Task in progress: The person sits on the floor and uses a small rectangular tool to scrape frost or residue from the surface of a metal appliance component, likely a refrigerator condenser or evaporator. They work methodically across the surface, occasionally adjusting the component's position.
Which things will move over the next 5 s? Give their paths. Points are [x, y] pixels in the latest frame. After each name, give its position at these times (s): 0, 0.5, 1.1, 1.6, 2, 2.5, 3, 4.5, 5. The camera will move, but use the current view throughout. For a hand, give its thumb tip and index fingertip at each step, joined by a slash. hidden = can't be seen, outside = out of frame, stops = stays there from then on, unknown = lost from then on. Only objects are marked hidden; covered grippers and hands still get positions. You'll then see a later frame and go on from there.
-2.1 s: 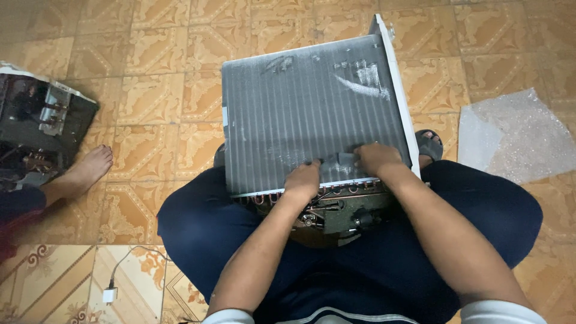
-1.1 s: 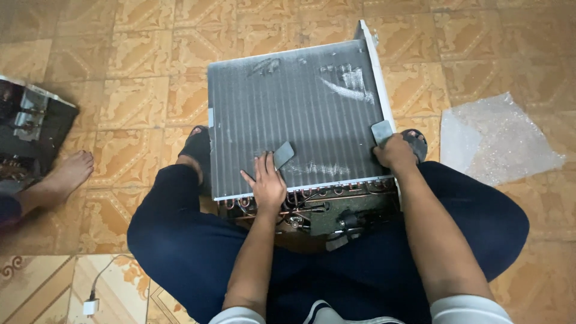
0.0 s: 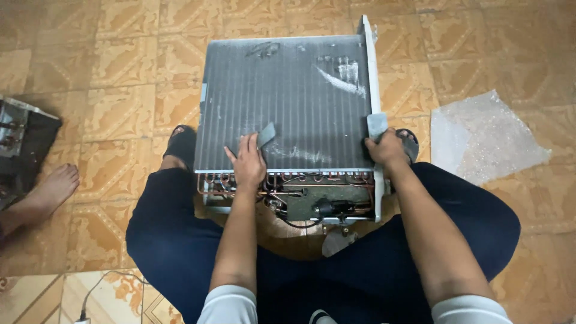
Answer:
air conditioner unit with gray finned coil: [288, 121] [285, 114] [287, 115] [288, 113] [292, 117] [289, 119] [285, 123] [314, 128] [311, 129]
flat metal scraper with bright band: [262, 140] [256, 126] [274, 122] [275, 127] [276, 120] stops
flat gray metal scraper: [378, 131] [375, 134] [387, 124] [358, 119] [356, 141] stops
left hand: [257, 153]/[256, 136] [249, 139]/[250, 121] [267, 134]/[261, 121] [270, 135]/[255, 124] [229, 159]/[208, 169] [229, 172]/[220, 179] [221, 175]/[216, 172] [220, 132]/[215, 128] [217, 128]/[210, 127]
right hand: [367, 140]/[385, 137] [357, 144]/[374, 143] [367, 133]/[384, 132] [346, 130]/[361, 119] [369, 93]/[387, 93] [369, 55]/[383, 58] [374, 56]/[378, 59] [419, 107]/[430, 121] [411, 109]/[423, 123]

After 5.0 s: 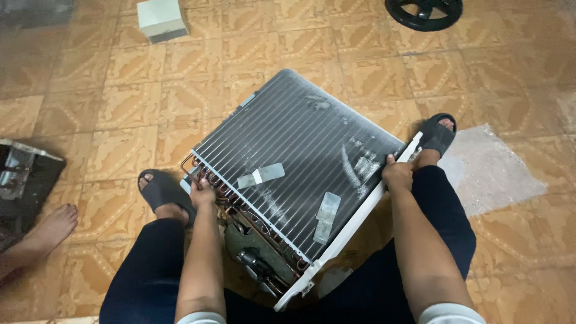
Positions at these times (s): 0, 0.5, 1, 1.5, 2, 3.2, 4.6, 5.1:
air conditioner unit with gray finned coil: [297, 178] [294, 173] [300, 172] [302, 172] [299, 177] [297, 179] [293, 189] [286, 191]
flat gray metal scraper: [327, 217] [327, 217] [327, 217] [327, 217] [327, 217] [327, 217] [271, 250] [268, 254]
left hand: [205, 179]/[198, 178] [327, 248]/[315, 213] [319, 281]/[343, 255] [308, 286]/[337, 267] [295, 299]/[319, 280] [292, 281]/[292, 265] [263, 266]/[269, 252] [252, 265]/[264, 256]
right hand: [393, 157]/[406, 169] [374, 160]/[384, 154] [388, 189]/[384, 174] [386, 194]/[389, 178] [380, 214]/[387, 196] [407, 169]/[414, 167] [395, 241]/[400, 240] [394, 228]/[395, 225]

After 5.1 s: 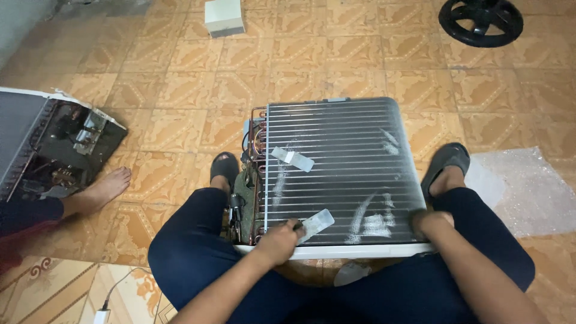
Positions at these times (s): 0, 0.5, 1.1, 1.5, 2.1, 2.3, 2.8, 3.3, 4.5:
flat metal scraper with bright band: [292, 158] [292, 158] [292, 158] [292, 158] [292, 158] [292, 158] [299, 163] [300, 163] [291, 172]
flat gray metal scraper: [312, 226] [310, 227] [310, 227] [310, 227] [310, 227] [310, 227] [310, 227] [318, 221] [343, 211]
left hand: [291, 238]/[301, 232] [271, 199]/[278, 191] [272, 182]/[270, 177] [273, 171]/[275, 168] [270, 175]/[273, 171] [271, 176]/[273, 172] [277, 163]/[282, 158] [282, 161]/[286, 158] [278, 174]/[279, 173]
right hand: [424, 231]/[426, 229] [361, 255]/[373, 254] [357, 257]/[358, 251] [352, 258]/[357, 255] [350, 261]/[352, 258] [348, 256]/[350, 252] [300, 231]/[300, 224] [300, 250]/[295, 241] [358, 207]/[362, 201]

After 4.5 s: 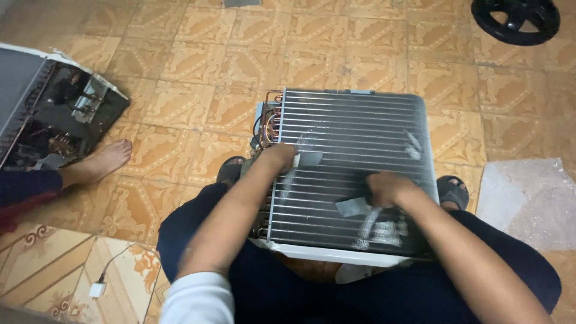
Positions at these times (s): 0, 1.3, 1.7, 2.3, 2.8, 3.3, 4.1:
flat metal scraper with bright band: [302, 159] [277, 160] [286, 165] [294, 159] [293, 163] stops
flat gray metal scraper: [358, 206] [328, 163] [323, 164] [319, 172] [318, 169] [311, 167] [305, 166]
left hand: [288, 161]/[290, 160] [265, 170]/[265, 166] [279, 173]/[279, 171] [285, 170]/[285, 159] [287, 171]/[286, 173] [286, 181]/[286, 188] [289, 179]/[288, 186]
right hand: [372, 202]/[376, 195] [338, 167]/[340, 178] [332, 171]/[334, 175] [326, 172]/[328, 177] [323, 172]/[328, 168] [318, 173]/[321, 169] [312, 175]/[315, 178]

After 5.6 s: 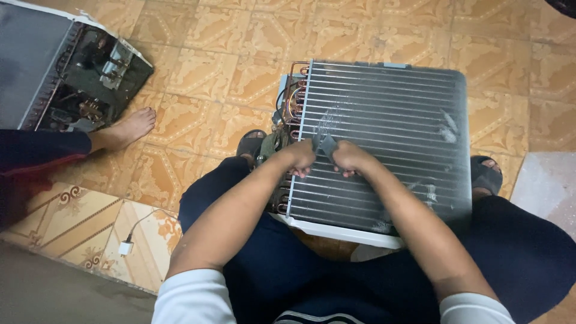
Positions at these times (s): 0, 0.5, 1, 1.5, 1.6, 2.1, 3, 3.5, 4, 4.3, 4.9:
left hand: [309, 158]/[309, 163] [309, 160]/[305, 154] [310, 157]/[304, 148] [312, 159]/[309, 157] [312, 160]/[310, 162] [311, 161]/[310, 154] [313, 163]/[311, 151] [312, 163]/[310, 150] stops

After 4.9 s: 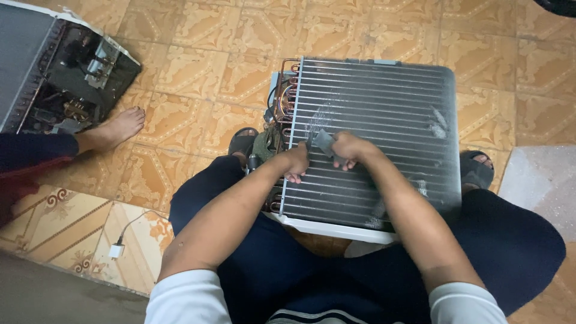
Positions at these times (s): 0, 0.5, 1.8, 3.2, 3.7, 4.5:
flat metal scraper with bright band: [308, 144] [307, 144] [311, 147] [307, 125] [309, 143] [309, 143]
flat gray metal scraper: [327, 144] [334, 136] [329, 141] [332, 127] [337, 141] [328, 143]
left hand: [303, 162]/[300, 149] [303, 163]/[301, 151] [307, 167]/[304, 151] [303, 136]/[301, 128] [304, 162]/[302, 154] [303, 161]/[300, 150]
right hand: [338, 147]/[338, 144] [342, 131]/[352, 124] [329, 147]/[336, 130] [335, 135]/[343, 118] [345, 145]/[348, 139] [337, 145]/[339, 145]

